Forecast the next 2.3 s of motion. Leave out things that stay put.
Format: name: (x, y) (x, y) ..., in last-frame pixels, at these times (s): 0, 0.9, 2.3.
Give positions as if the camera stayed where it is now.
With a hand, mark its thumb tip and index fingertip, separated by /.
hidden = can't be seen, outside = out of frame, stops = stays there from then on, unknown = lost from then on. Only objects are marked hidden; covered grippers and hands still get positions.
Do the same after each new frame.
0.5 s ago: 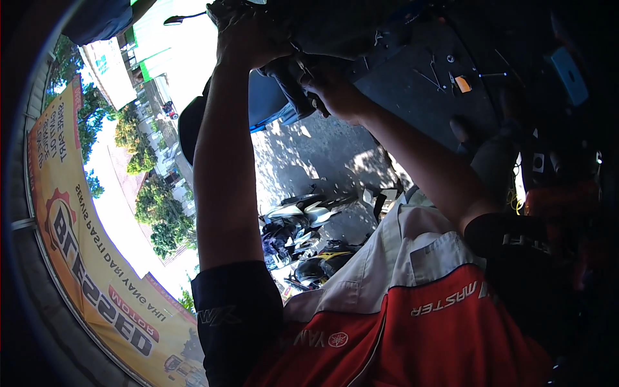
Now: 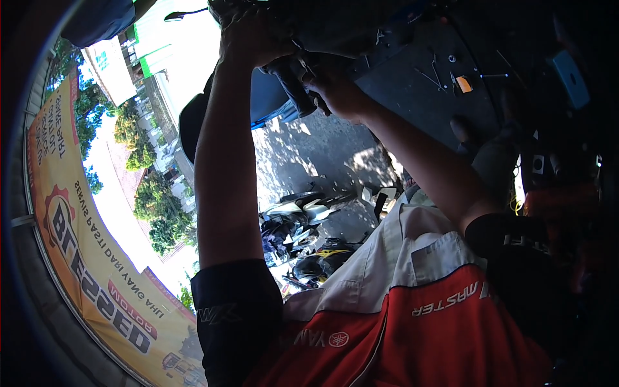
right hand: (305, 79)/(304, 79) (306, 75)/(303, 74) (319, 85)/(314, 80)

